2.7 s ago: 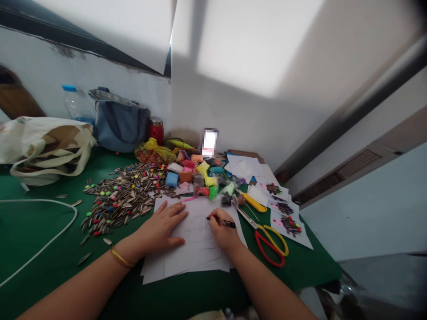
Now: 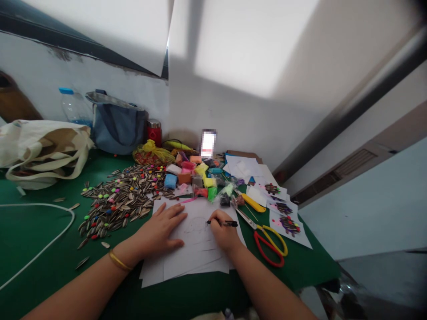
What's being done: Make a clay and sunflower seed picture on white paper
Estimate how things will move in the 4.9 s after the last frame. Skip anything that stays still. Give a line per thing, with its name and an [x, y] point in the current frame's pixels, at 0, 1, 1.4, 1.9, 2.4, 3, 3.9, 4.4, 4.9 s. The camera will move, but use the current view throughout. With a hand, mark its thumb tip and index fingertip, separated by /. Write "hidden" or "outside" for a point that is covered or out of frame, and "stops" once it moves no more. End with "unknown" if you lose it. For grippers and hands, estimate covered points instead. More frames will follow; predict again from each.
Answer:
black pen: [222, 222] [224, 222] [223, 222] [224, 223] [218, 223] [220, 225] [225, 239] hidden hidden
small plastic bag of light pink clay: [183, 189] [183, 189] [183, 189] [183, 189] [183, 189] [183, 189] [183, 189] [185, 190] [198, 205]
left hand: [180, 244]/[188, 215] [180, 243]/[188, 215] [180, 243]/[188, 215] [180, 243]/[188, 215] [179, 240]/[188, 213] [173, 234]/[187, 210] unknown
right hand: [215, 221]/[210, 223] [216, 219]/[211, 222] [216, 221]/[212, 224] [216, 221]/[212, 225] [216, 218]/[207, 211] [219, 213]/[213, 210] [208, 202]/[201, 197] [205, 205]/[199, 197] [192, 214]/[196, 189]

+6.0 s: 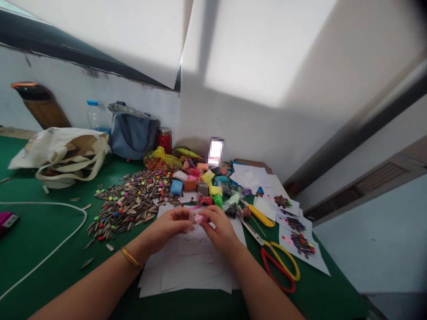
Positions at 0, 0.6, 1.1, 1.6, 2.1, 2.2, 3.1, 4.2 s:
left hand: [194, 224]/[195, 218] [194, 223]/[193, 219] [197, 222]/[198, 219] [197, 222]/[197, 224] [195, 222]/[196, 225] [194, 219]/[195, 221] [195, 217]/[194, 220] [197, 222]/[195, 235]
right hand: [202, 221]/[199, 213] [204, 219]/[202, 220] [200, 224]/[199, 221] [200, 224]/[197, 221] [199, 225]/[196, 224] [200, 223]/[197, 221] [203, 221]/[199, 215] [196, 228]/[193, 225]

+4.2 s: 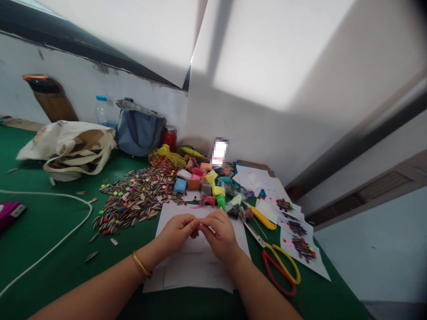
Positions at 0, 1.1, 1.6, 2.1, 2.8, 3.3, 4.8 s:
left hand: [201, 221]/[198, 233] [201, 218]/[198, 226] [201, 221]/[198, 227] [200, 219]/[201, 215] [200, 221]/[204, 219] [203, 220]/[201, 222] [205, 221]/[201, 224]
right hand: [200, 226]/[197, 223] [201, 227]/[198, 217] [201, 229]/[203, 226] [201, 220]/[200, 222] [200, 222]/[202, 228] [207, 219]/[203, 224] [197, 225]/[200, 222]

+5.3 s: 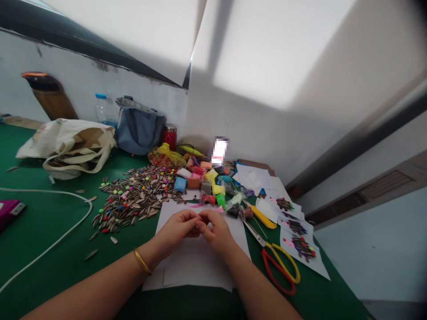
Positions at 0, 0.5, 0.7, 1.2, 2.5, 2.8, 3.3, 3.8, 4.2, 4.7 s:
left hand: [205, 220]/[201, 222] [204, 218]/[198, 223] [202, 217]/[197, 221] [205, 220]/[200, 224] [201, 219]/[200, 217] [201, 217]/[196, 208] [205, 223]/[203, 221] [204, 220]/[201, 226] stops
right hand: [198, 222]/[197, 220] [198, 222]/[196, 219] [195, 227]/[194, 218] [196, 224]/[194, 219] [201, 222]/[201, 207] [199, 223]/[198, 218] [202, 218]/[200, 218] [200, 222]/[199, 221] [200, 219]/[200, 221] [204, 217]/[200, 217]

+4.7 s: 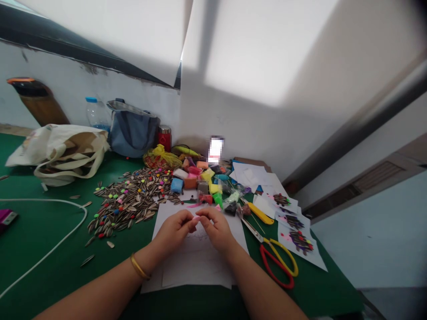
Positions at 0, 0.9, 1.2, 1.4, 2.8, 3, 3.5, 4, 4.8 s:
left hand: [198, 221]/[195, 227] [198, 220]/[198, 220] [197, 219]/[196, 221] [197, 219]/[199, 220] [197, 220]/[200, 218] [197, 220]/[199, 215] [198, 219]/[194, 220] [197, 219]/[196, 222] [198, 219]/[196, 225]

